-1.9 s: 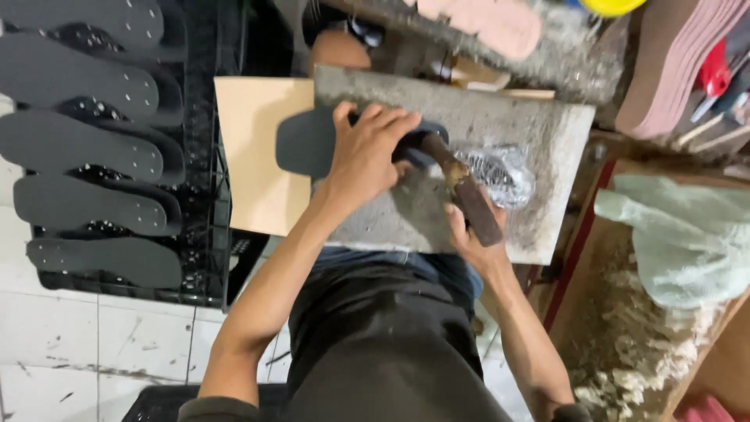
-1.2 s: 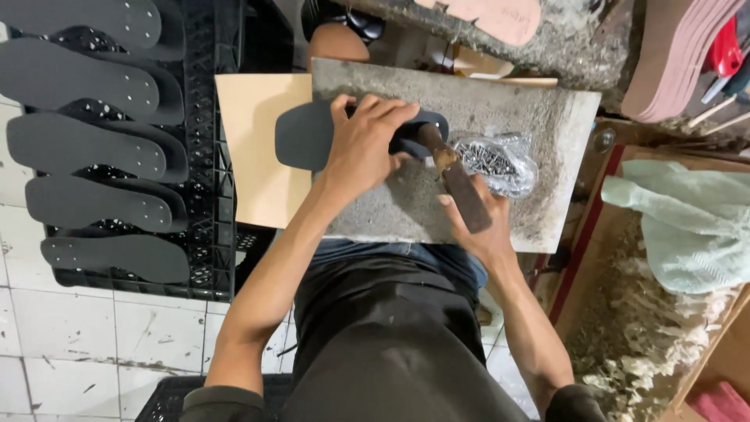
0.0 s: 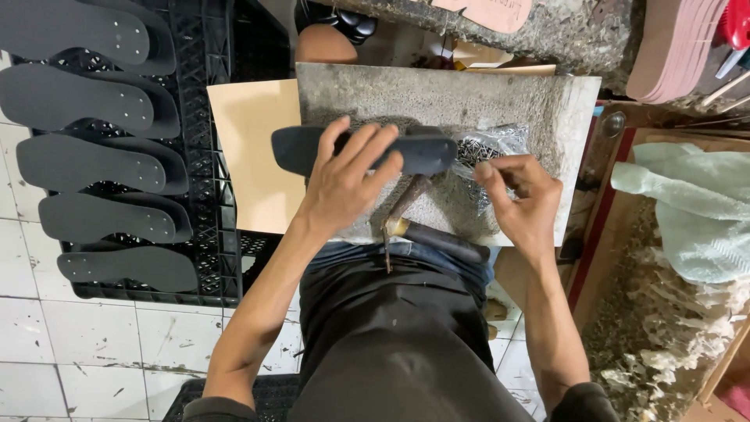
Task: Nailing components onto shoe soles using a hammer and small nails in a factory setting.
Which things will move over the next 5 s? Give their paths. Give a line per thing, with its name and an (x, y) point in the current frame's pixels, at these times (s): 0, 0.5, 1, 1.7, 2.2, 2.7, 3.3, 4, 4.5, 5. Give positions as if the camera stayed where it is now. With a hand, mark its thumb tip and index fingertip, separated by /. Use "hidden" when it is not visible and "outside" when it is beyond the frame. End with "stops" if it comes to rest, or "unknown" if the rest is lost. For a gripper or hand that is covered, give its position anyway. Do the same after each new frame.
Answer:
hammer: (408, 227) (408, 227) (407, 227) (469, 182) (484, 189) (504, 191) (501, 226) (454, 171) (442, 189) (403, 229)
black shoe sole: (363, 152) (361, 139) (359, 139) (355, 140) (349, 143) (349, 143) (350, 143) (347, 149) (352, 145) (346, 165)
small thin nail-holding tool: hidden (426, 194) (413, 133) (413, 133) (409, 136) hidden hidden hidden hidden hidden
left hand: (391, 157)/(395, 154) (437, 205)/(435, 194) (415, 130)/(411, 133) (409, 128)/(409, 137) (406, 124)/(404, 136) (406, 168)/(390, 121) (381, 164)/(379, 124) (376, 165)/(377, 124) (376, 158)/(381, 125) (362, 164)/(389, 166)
right hand: (486, 168)/(486, 167) (439, 189)/(446, 172) (412, 248)/(429, 225) (461, 218)/(462, 193) (455, 215)/(465, 190) (492, 223)/(475, 198) (451, 211)/(457, 191) (467, 205)/(471, 209) (440, 217)/(458, 198) (474, 185)/(473, 181)

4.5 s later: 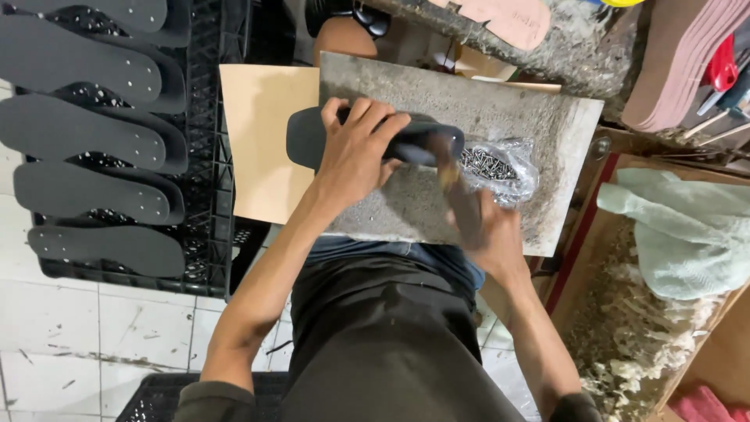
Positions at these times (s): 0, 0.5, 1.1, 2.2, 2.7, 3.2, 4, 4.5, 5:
hammer: (457, 191) (417, 227) (417, 227) (417, 227) (417, 228) (485, 193) (471, 186) (503, 225) (463, 165)
black shoe sole: (375, 140) (376, 158) (378, 132) (384, 128) (381, 131) (378, 131) (373, 134) stops
small thin nail-holding tool: hidden hidden hidden (439, 173) (434, 143) (428, 145) (423, 150) hidden hidden
left hand: (394, 155)/(405, 122) (389, 158)/(416, 163) (422, 154)/(430, 111) (432, 168)/(435, 168) (436, 136)/(430, 141) (425, 142)/(428, 146) (421, 149)/(422, 151) (398, 159)/(406, 115) (395, 164)/(409, 122)
right hand: (449, 219)/(467, 202) (487, 190)/(486, 185) (492, 165)/(496, 166) (453, 186)/(441, 191) (431, 250)/(441, 231) (464, 224)/(460, 211) (453, 219)/(456, 200) (473, 234)/(481, 207) (452, 208)/(459, 193)

